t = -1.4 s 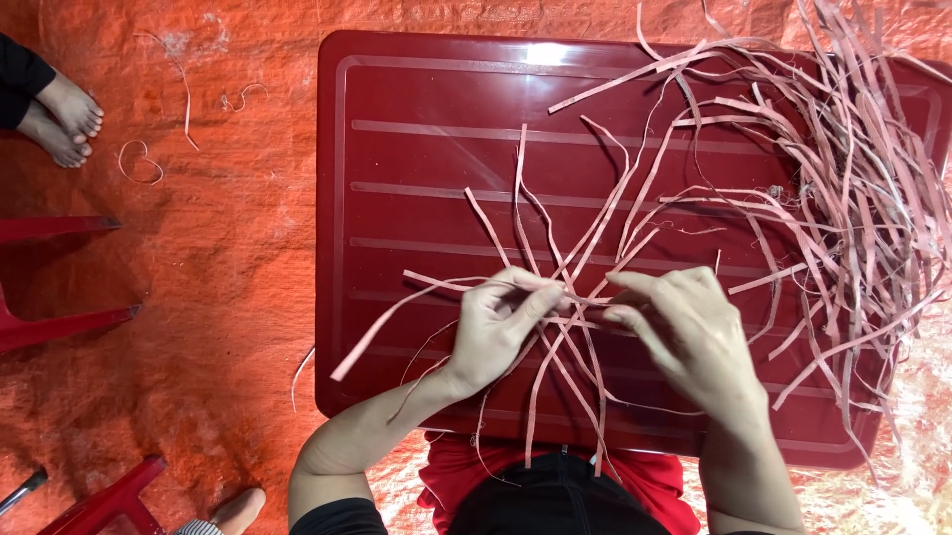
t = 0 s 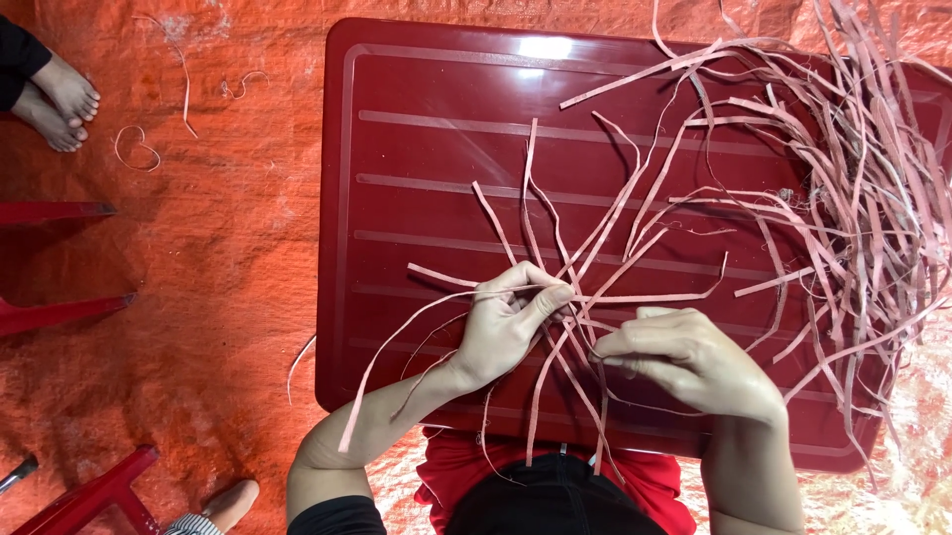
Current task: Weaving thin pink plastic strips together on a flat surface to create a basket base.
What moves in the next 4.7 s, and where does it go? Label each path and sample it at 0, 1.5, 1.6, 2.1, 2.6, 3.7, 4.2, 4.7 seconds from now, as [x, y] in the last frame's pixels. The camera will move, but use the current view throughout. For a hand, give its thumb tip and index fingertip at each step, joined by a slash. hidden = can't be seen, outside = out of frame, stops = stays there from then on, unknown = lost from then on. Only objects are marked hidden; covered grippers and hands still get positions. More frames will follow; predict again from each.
long thin pink plastic strip: [513, 290] [530, 275] [519, 275] [509, 270] [557, 293] [638, 225] [675, 260] [655, 234]
left hand: [570, 284]/[570, 286] [588, 321]/[596, 338] [581, 308]/[593, 314] [577, 288]/[585, 279] [555, 291]/[574, 300] [577, 285]/[579, 238] [567, 281]/[576, 233] [556, 277]/[575, 256]
right hand: [611, 351]/[590, 358] [630, 322]/[617, 325] [635, 310]/[623, 310] [616, 304]/[607, 292] [677, 289]/[673, 299] [680, 261]/[678, 257] [674, 283]/[670, 284] [650, 247]/[647, 253]

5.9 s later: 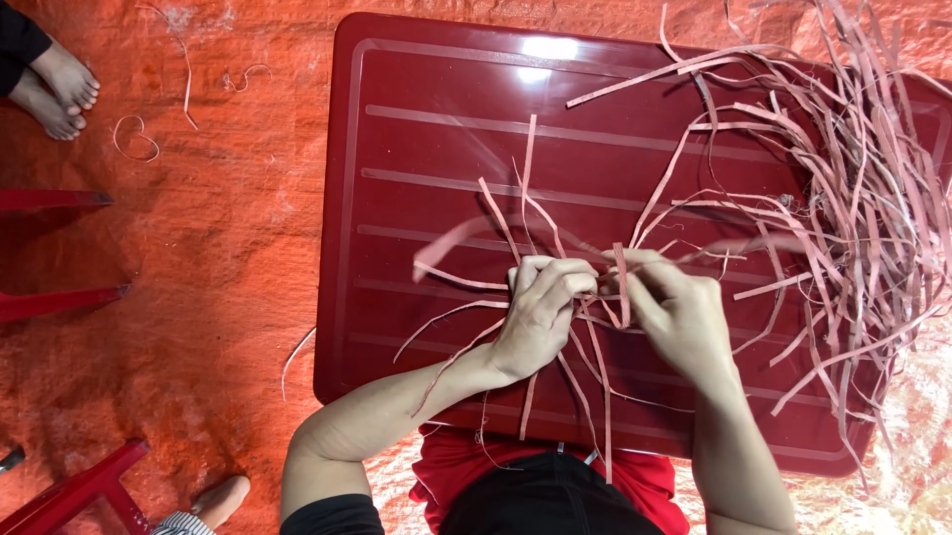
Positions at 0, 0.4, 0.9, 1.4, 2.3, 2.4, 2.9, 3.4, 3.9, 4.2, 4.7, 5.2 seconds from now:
long thin pink plastic strip: [602, 266] [597, 266] [604, 267] [598, 269] [598, 256] [598, 256] [599, 258] [595, 269] [581, 258] [584, 260] [594, 271] [592, 268]
left hand: [568, 293]/[593, 292] [566, 287]/[600, 268] [567, 316]/[580, 300] [530, 244]/[525, 195] [545, 290]/[543, 274] [547, 291]/[541, 265] [548, 284]/[528, 278] [547, 282]/[544, 263] [556, 279]/[560, 272] [550, 261]/[556, 247] [536, 259]/[529, 230] [563, 323]/[571, 262]
right hand: [625, 280]/[614, 261] [616, 286]/[606, 274] [616, 287]/[612, 257] [626, 286]/[609, 270] [583, 261]/[583, 250] [584, 261]/[584, 251] [599, 257]/[601, 246] [597, 269]/[588, 266] [588, 260]/[579, 253] [584, 266]/[571, 259] [603, 294]/[611, 265] [596, 314]/[595, 263]

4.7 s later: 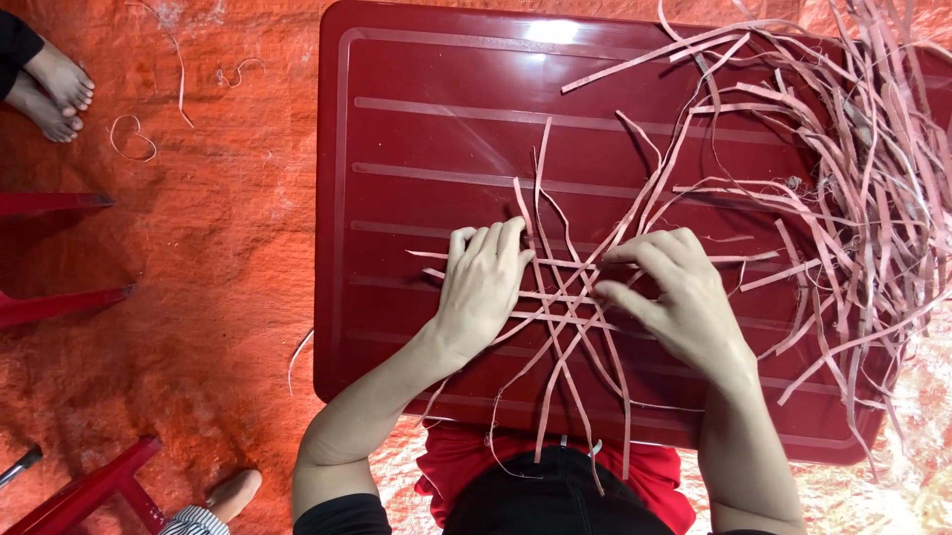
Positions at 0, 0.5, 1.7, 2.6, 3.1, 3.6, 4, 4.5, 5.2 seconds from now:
left hand: [531, 254]/[522, 225] [560, 319]/[565, 256] [548, 315]/[557, 278] [552, 316]/[560, 282] [553, 314]/[558, 282] [555, 308]/[568, 267] [554, 294]/[563, 271] [557, 290]/[559, 274] [568, 276]/[578, 262]
right hand: [598, 290]/[607, 260] [593, 310]/[591, 257] [590, 312]/[593, 276] [595, 314]/[598, 287] [597, 312]/[601, 289] [596, 306]/[591, 276] [595, 300]/[589, 281] [601, 303]/[589, 282] [600, 306]/[586, 279]

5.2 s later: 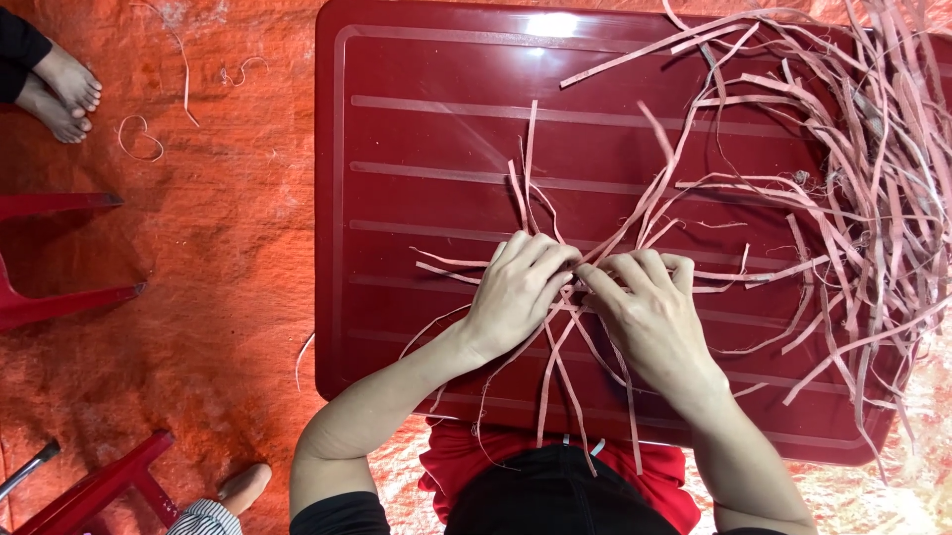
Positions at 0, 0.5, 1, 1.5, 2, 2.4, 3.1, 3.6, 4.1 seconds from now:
left hand: [570, 274]/[581, 259] [571, 282]/[578, 281] [581, 289]/[586, 296] [570, 273]/[577, 276] [573, 274]/[577, 268] [576, 274]/[582, 263] [563, 256]/[568, 255] stops
right hand: [603, 304]/[588, 276] [591, 259]/[578, 219] [588, 273]/[573, 225] [595, 252]/[585, 254] [609, 281]/[590, 275] [585, 292]/[572, 271] [599, 308]/[589, 267] [603, 307]/[587, 266] [597, 301]/[583, 272]

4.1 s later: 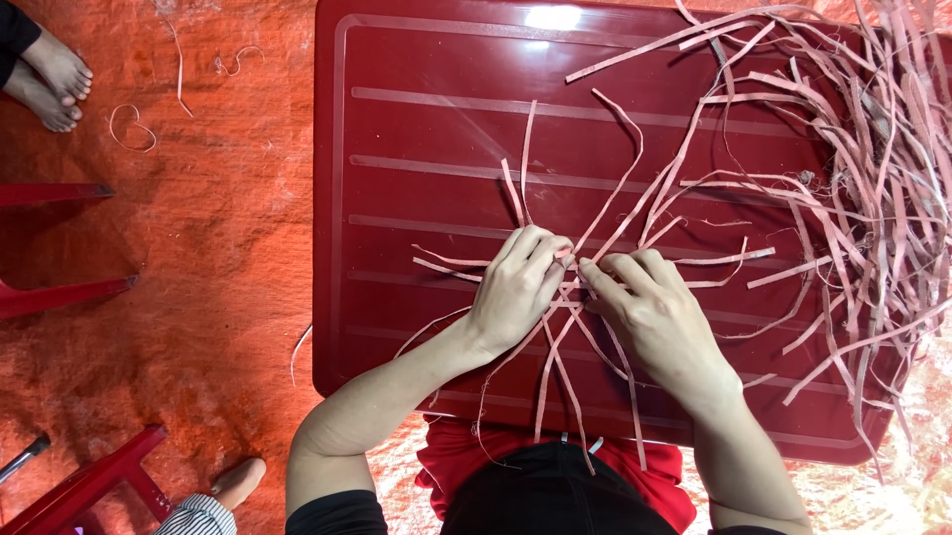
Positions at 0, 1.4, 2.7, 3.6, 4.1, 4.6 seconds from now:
left hand: [566, 258]/[568, 254] [541, 295]/[542, 269] [549, 320]/[553, 272] [536, 290]/[554, 270] [538, 284]/[552, 273] [524, 283]/[550, 267]

